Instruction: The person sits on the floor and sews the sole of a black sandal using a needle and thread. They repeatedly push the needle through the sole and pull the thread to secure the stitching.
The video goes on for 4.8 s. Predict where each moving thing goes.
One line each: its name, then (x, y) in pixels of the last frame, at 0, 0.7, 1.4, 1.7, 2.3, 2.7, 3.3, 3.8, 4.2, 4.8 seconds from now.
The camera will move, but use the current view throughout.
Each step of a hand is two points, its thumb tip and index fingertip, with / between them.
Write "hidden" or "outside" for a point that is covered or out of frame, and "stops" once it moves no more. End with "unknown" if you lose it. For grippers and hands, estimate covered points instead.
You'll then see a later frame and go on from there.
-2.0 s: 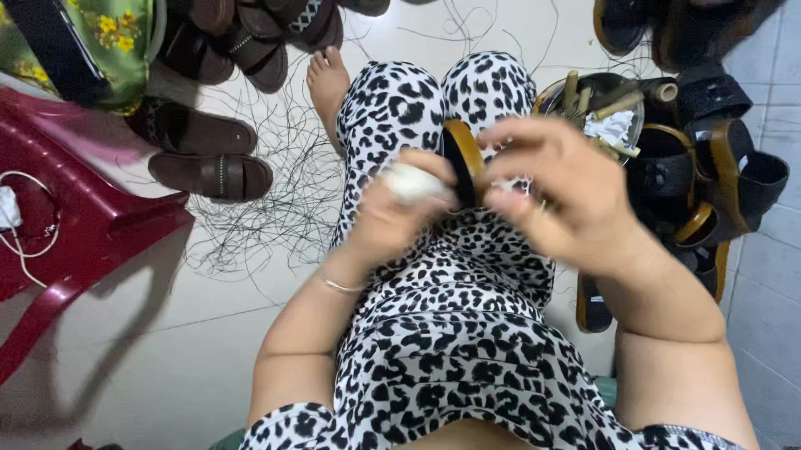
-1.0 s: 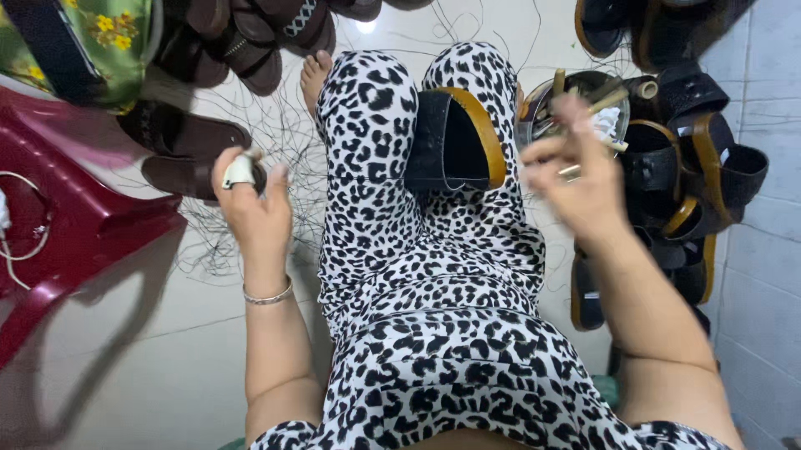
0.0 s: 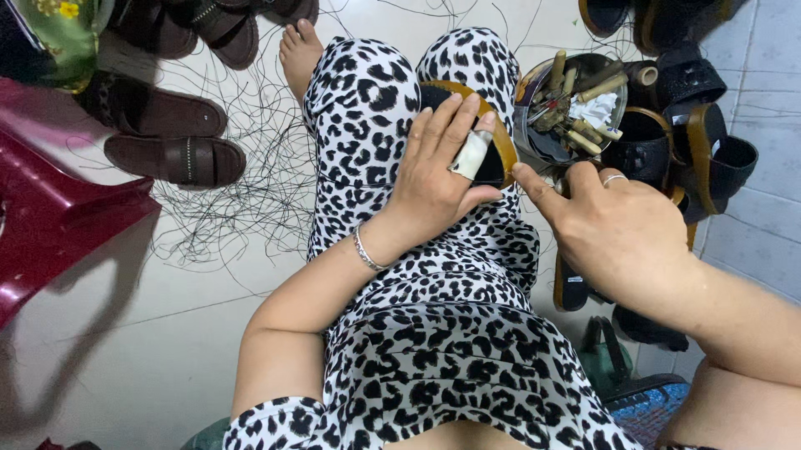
black sandal with tan sole: (476, 135) (459, 139) (466, 139) (460, 141) (460, 141) (460, 141) (460, 141) (460, 141) (470, 137) (470, 131)
stitching awl needle: (553, 185) (505, 190) (605, 194) (565, 201) (544, 190) (530, 183) (572, 168) (554, 172) (538, 174) (507, 165)
black sewing thread: (476, 195) (474, 203) (533, 186) (514, 203) (746, 67) (363, 148) (440, 163) (363, 171) (475, 180) (476, 177)
left hand: (505, 198)/(487, 117) (486, 233)/(490, 207) (465, 171)/(470, 133) (445, 171)/(448, 146) (410, 211)/(409, 212) (287, 166)/(336, 154) (364, 137)/(372, 112) (241, 135)/(228, 148) (500, 199)/(464, 114) (505, 191)/(470, 113)
right hand: (570, 209)/(521, 170) (535, 193)/(531, 189) (603, 211)/(590, 156) (538, 217)/(542, 237) unknown

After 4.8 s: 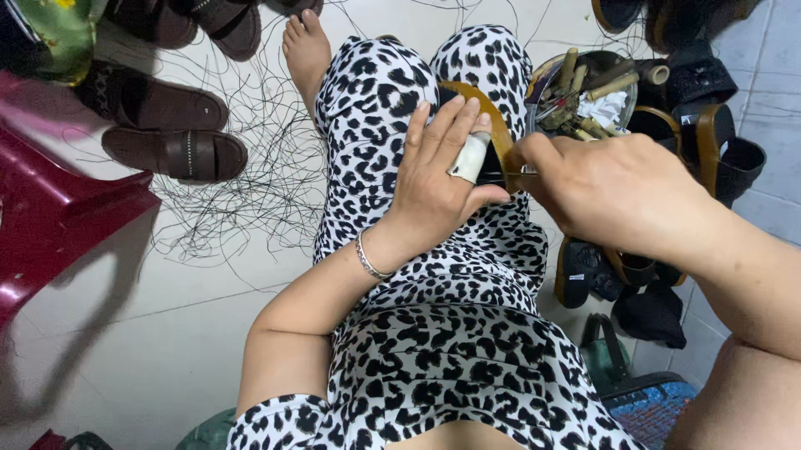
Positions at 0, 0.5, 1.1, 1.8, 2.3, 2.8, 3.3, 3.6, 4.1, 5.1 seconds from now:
black sandal with tan sole: (482, 138) (477, 139) (480, 140) (467, 148) (467, 148) (467, 148) (467, 148) (470, 143) (476, 142) (482, 139)
stitching awl needle: (519, 174) (522, 180) (587, 184) (558, 174) (539, 168) (572, 161) (532, 127) (513, 111) (530, 159) (564, 225)
black sewing thread: (488, 186) (490, 183) (536, 183) (471, 185) (429, 158) (448, 168) (407, 183) (383, 192) (350, 178) hidden
left hand: (516, 200)/(483, 119) (477, 200)/(489, 189) (486, 178)/(498, 130) (426, 185)/(443, 160) (340, 156)/(387, 157) (281, 89)/(326, 106) (426, 204)/(445, 201) (267, 189)/(309, 210) (202, 175)/(232, 195) (518, 236)/(510, 155)
right hand: (530, 185)/(542, 159) (544, 196)/(526, 158) (572, 198)/(555, 175) (631, 83)/(628, 93) (523, 172)/(499, 142) (561, 138)/(555, 179) (491, 155)/(491, 111) (494, 131)/(493, 90) (505, 152)/(510, 122) (568, 242)/(534, 212)

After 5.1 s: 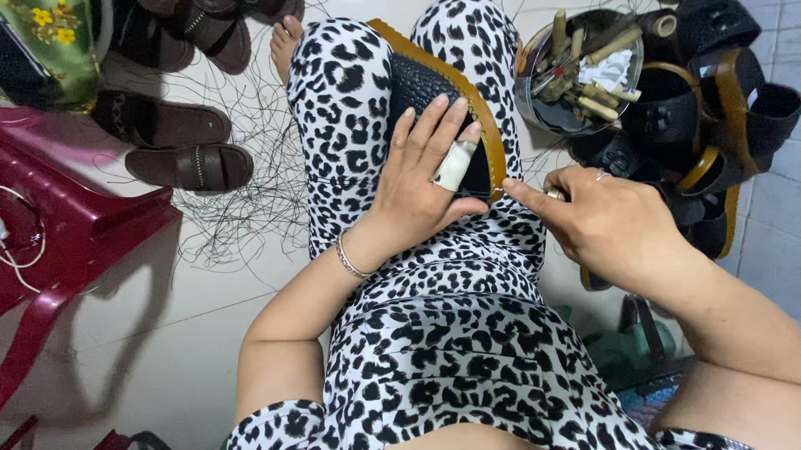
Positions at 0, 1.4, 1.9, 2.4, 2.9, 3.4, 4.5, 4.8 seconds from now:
stitching awl needle: (547, 194) (534, 194) (559, 207) (565, 180) (538, 226) (768, 110) (556, 222) (579, 198)
black sewing thread: hidden (481, 191) (511, 199) (506, 195) (467, 208) (539, 174) (497, 200) (370, 180)
left hand: (499, 211)/(476, 125) (486, 207)/(475, 201) (467, 191)/(468, 179) (470, 191)/(471, 150) (450, 205)/(450, 166) (421, 236)/(399, 251) (499, 215)/(488, 173) (234, 139)/(255, 155)
right hand: (555, 211)/(513, 183) (531, 200)/(513, 186) (532, 202)/(523, 217) (532, 180)/(525, 199) (504, 218)/(484, 210) (735, 89)/(750, 62) (511, 202)/(505, 198) (554, 206)/(538, 149)

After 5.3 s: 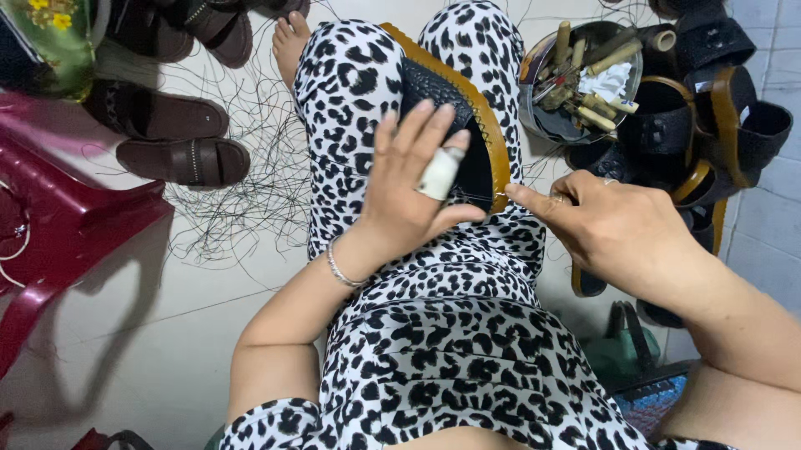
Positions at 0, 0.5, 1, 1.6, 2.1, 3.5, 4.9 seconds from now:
stitching awl needle: (551, 199) (511, 193) (505, 191) (596, 207) (574, 222) (774, 101) (591, 184)
black sewing thread: (473, 196) (475, 197) (477, 197) (527, 197) (488, 203) (583, 160) (375, 178)
left hand: (490, 215)/(458, 127) (503, 213)/(483, 125) (476, 243)/(492, 223) (461, 178)/(466, 143) (430, 180)/(429, 152) (423, 239)/(397, 254) (228, 145)/(246, 174)
right hand: (563, 220)/(515, 186) (550, 205)/(517, 179) (524, 204)/(511, 177) (588, 227)/(579, 185) (541, 230)/(541, 211) (742, 82)/(770, 47) (569, 201)/(563, 142)

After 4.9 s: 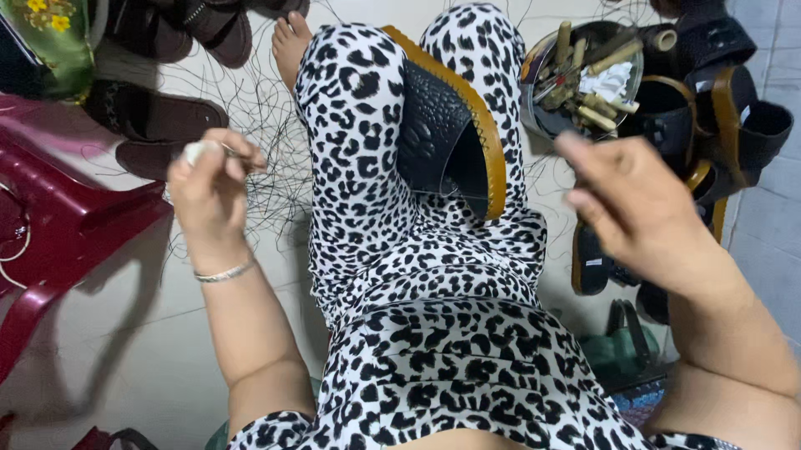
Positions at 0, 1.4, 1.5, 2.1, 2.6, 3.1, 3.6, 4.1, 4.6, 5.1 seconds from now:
stitching awl needle: (591, 188) (511, 193) (513, 199) (611, 209) (637, 226) (590, 206) (574, 217) (507, 224) (592, 162) (563, 196)
black sewing thread: (376, 181) (471, 196) (479, 203) (541, 197) (539, 199) (519, 194) (479, 183) (475, 206) (482, 200) (431, 186)
left hand: (229, 150)/(247, 177) (458, 203)/(458, 202) (479, 244)/(485, 226) (461, 184)/(471, 154) (439, 171)/(443, 150) (423, 154)/(429, 144) (423, 160)/(426, 150) (462, 215)/(469, 197) (423, 222)/(452, 214) (276, 115)/(326, 136)
right hand: (569, 205)/(562, 146) (533, 197)/(515, 180) (532, 201)/(516, 181) (616, 234)/(595, 182) (594, 235)/(592, 236) (560, 219)/(551, 187) (554, 195)/(550, 215) (507, 189)/(497, 192) (562, 143)/(568, 115) (585, 155)/(567, 210)

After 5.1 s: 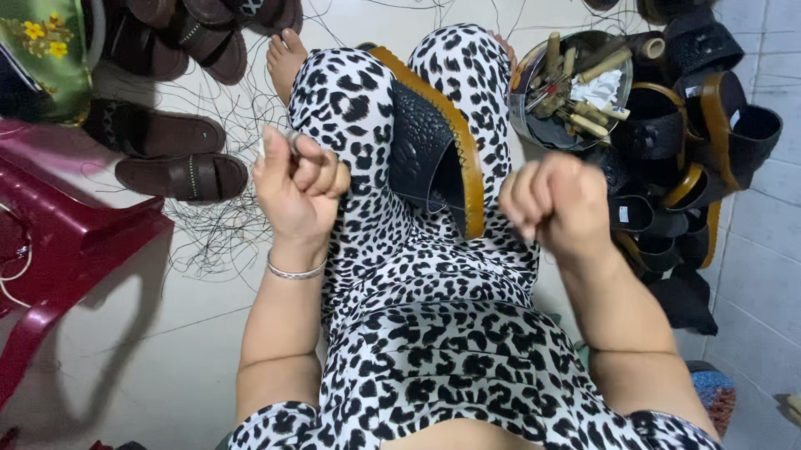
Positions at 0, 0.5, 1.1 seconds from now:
stitching awl needle: (548, 206) (553, 184) (531, 198)
black sewing thread: (419, 200) (455, 208) (451, 204)
left hand: (266, 134)/(315, 153) (413, 218)/(422, 195) (408, 173)/(370, 122)
right hand: (567, 167)/(553, 219) (501, 203)/(504, 154) (553, 212)/(505, 189)

